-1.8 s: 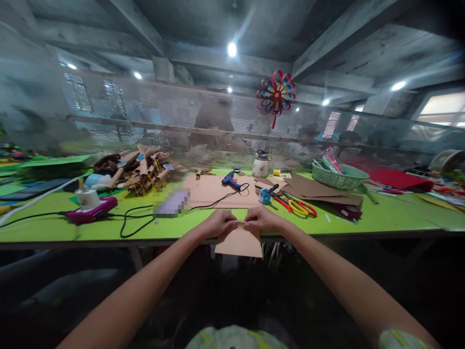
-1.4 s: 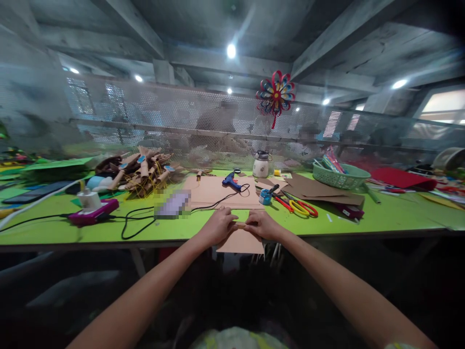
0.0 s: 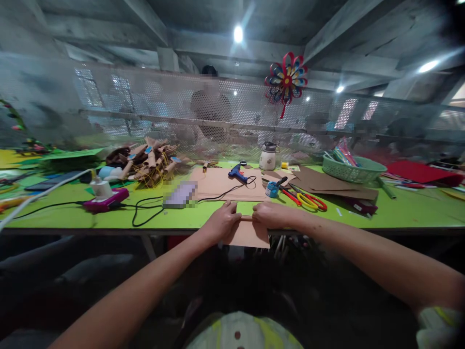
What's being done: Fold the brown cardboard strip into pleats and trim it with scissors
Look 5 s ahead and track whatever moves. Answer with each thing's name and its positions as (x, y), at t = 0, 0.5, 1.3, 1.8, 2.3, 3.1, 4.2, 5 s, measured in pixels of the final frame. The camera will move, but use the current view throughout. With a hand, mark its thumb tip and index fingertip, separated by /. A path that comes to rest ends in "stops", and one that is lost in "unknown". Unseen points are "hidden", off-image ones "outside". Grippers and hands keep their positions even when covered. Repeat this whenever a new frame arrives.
brown pleated cardboard strip: (247, 232) (248, 231) (247, 232) (245, 232) (248, 234) (257, 232) (258, 237) (256, 241)
left hand: (239, 218)/(240, 221) (238, 219)/(241, 220) (238, 217)/(239, 223) (236, 219)/(239, 221) (235, 221)/(238, 222) (242, 222)/(248, 209) (244, 220)/(245, 218) (241, 223)/(238, 227)
right hand: (260, 220)/(260, 223) (263, 223)/(260, 223) (260, 228)/(259, 227) (260, 231)/(258, 228) (259, 222)/(255, 220) (266, 221)/(266, 224) (266, 220)/(265, 224) (265, 223)/(266, 231)

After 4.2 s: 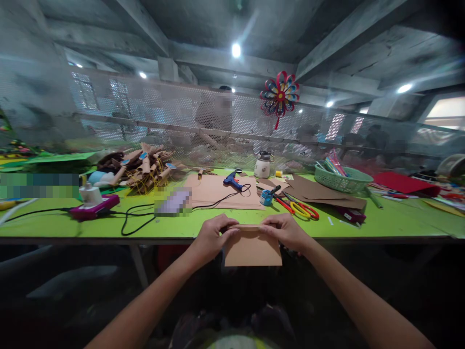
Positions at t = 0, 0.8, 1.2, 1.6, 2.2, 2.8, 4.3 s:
brown pleated cardboard strip: (251, 246) (249, 250) (252, 247) (256, 259) (253, 257) (252, 251) (243, 236)
left hand: (238, 230)/(239, 227) (235, 232)/(232, 237) (240, 236)/(239, 232) (242, 245)/(247, 228) (237, 242)/(244, 232) (242, 237)/(244, 220) (234, 224)/(234, 223)
right hand: (260, 229)/(259, 233) (259, 232)/(260, 240) (261, 231)/(263, 238) (272, 241)/(269, 245) (266, 238)/(254, 229) (259, 233)/(258, 236) (246, 224)/(245, 227)

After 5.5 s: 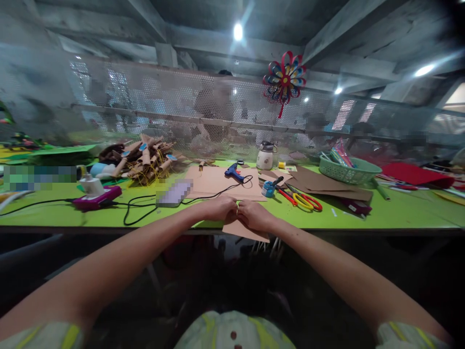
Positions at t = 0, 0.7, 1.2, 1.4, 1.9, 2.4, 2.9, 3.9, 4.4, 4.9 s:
brown pleated cardboard strip: (240, 229) (243, 226) (239, 232) (240, 229) (242, 230) (243, 227) (244, 226) (242, 231) (241, 238) (250, 251)
left hand: (234, 215)/(234, 219) (234, 216)/(235, 218) (230, 216)/(233, 219) (232, 217)/(233, 219) (235, 216)/(231, 216) (231, 216)/(232, 217) (237, 215)/(231, 217) (242, 209)/(232, 215) (246, 219)/(236, 226) (238, 249)/(247, 248)
right hand: (238, 215)/(238, 217) (241, 218)/(238, 219) (235, 216)/(236, 216) (239, 219)/(238, 217) (237, 215)/(238, 215) (252, 218)/(253, 219) (255, 220)/(257, 221) (256, 221)/(257, 223) (255, 222)/(258, 226) (264, 246)/(263, 248)

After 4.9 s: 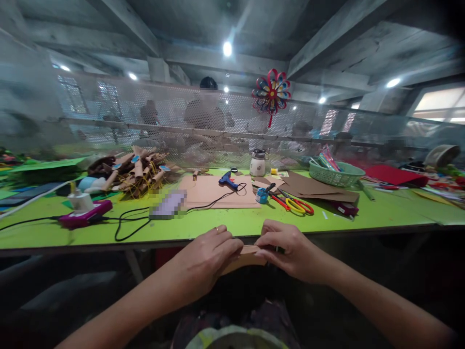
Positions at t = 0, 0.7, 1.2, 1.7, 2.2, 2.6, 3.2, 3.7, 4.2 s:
brown pleated cardboard strip: (246, 258) (241, 259) (236, 253) (237, 260) (241, 260) (238, 270) (236, 266) (244, 281) (244, 274)
left hand: (234, 257)/(242, 256) (221, 259)/(222, 260) (222, 238)/(222, 235) (227, 245)/(221, 246) (227, 254)/(227, 254) (232, 259)/(229, 266) (235, 266)/(218, 275) (215, 273)/(220, 280) (221, 259)/(215, 269)
right hand: (258, 252)/(257, 255) (262, 254)/(260, 258) (253, 241)/(254, 244) (257, 248)/(259, 251) (254, 251)/(257, 255) (254, 258)/(258, 261) (242, 266)/(247, 265) (246, 267)/(250, 273) (248, 266)/(250, 262)

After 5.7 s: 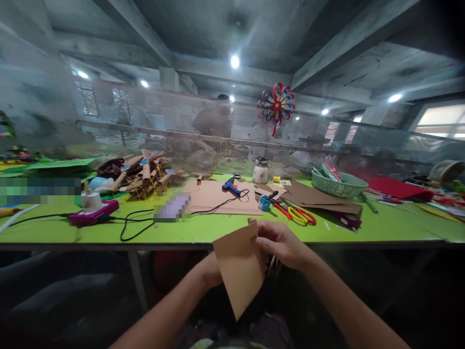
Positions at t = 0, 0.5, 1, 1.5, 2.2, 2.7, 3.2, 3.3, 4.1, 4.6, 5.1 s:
brown pleated cardboard strip: (240, 265) (239, 247) (237, 243) (236, 244) (238, 240) (236, 243) (235, 240) (235, 240) (238, 240) (238, 241) (233, 246)
left hand: (246, 247)/(257, 259) (237, 228)/(238, 230) (230, 227)/(233, 229) (237, 230)/(236, 231) (234, 229)/(235, 233) (235, 229)/(232, 233) (229, 229)/(228, 232) (229, 229)/(228, 232) (228, 232)/(228, 234) (236, 225)/(232, 232) (244, 225)/(227, 230)
right hand: (255, 241)/(251, 243) (238, 231)/(241, 233) (241, 230)/(240, 231) (239, 231)/(240, 232) (247, 232)/(248, 233) (238, 230)/(241, 230) (246, 233)/(245, 232) (249, 233)/(247, 232) (254, 236)/(253, 237) (251, 237)/(251, 237) (255, 236)/(251, 236)

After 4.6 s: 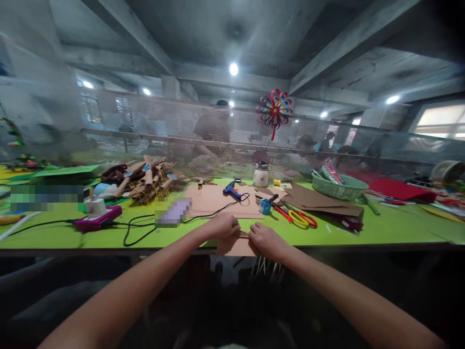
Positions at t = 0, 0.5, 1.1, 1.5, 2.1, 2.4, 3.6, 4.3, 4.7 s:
brown pleated cardboard strip: (239, 245) (235, 250) (238, 265) (251, 274) (248, 290) (246, 303) (243, 247) (244, 242) (259, 244)
left hand: (237, 229)/(234, 236) (245, 229)/(228, 234) (246, 245)/(235, 254) (242, 269)/(248, 268) (234, 276)/(227, 285) (234, 292)/(225, 299) (231, 233)/(226, 240) (237, 230)/(234, 234) (240, 236)/(245, 239)
right hand: (252, 241)/(253, 241) (256, 240)/(252, 240) (257, 249)/(256, 250) (253, 265)/(256, 272) (266, 280)/(269, 285) (262, 296)/(264, 297) (249, 236)/(252, 241) (248, 225)/(250, 230) (261, 232)/(248, 228)

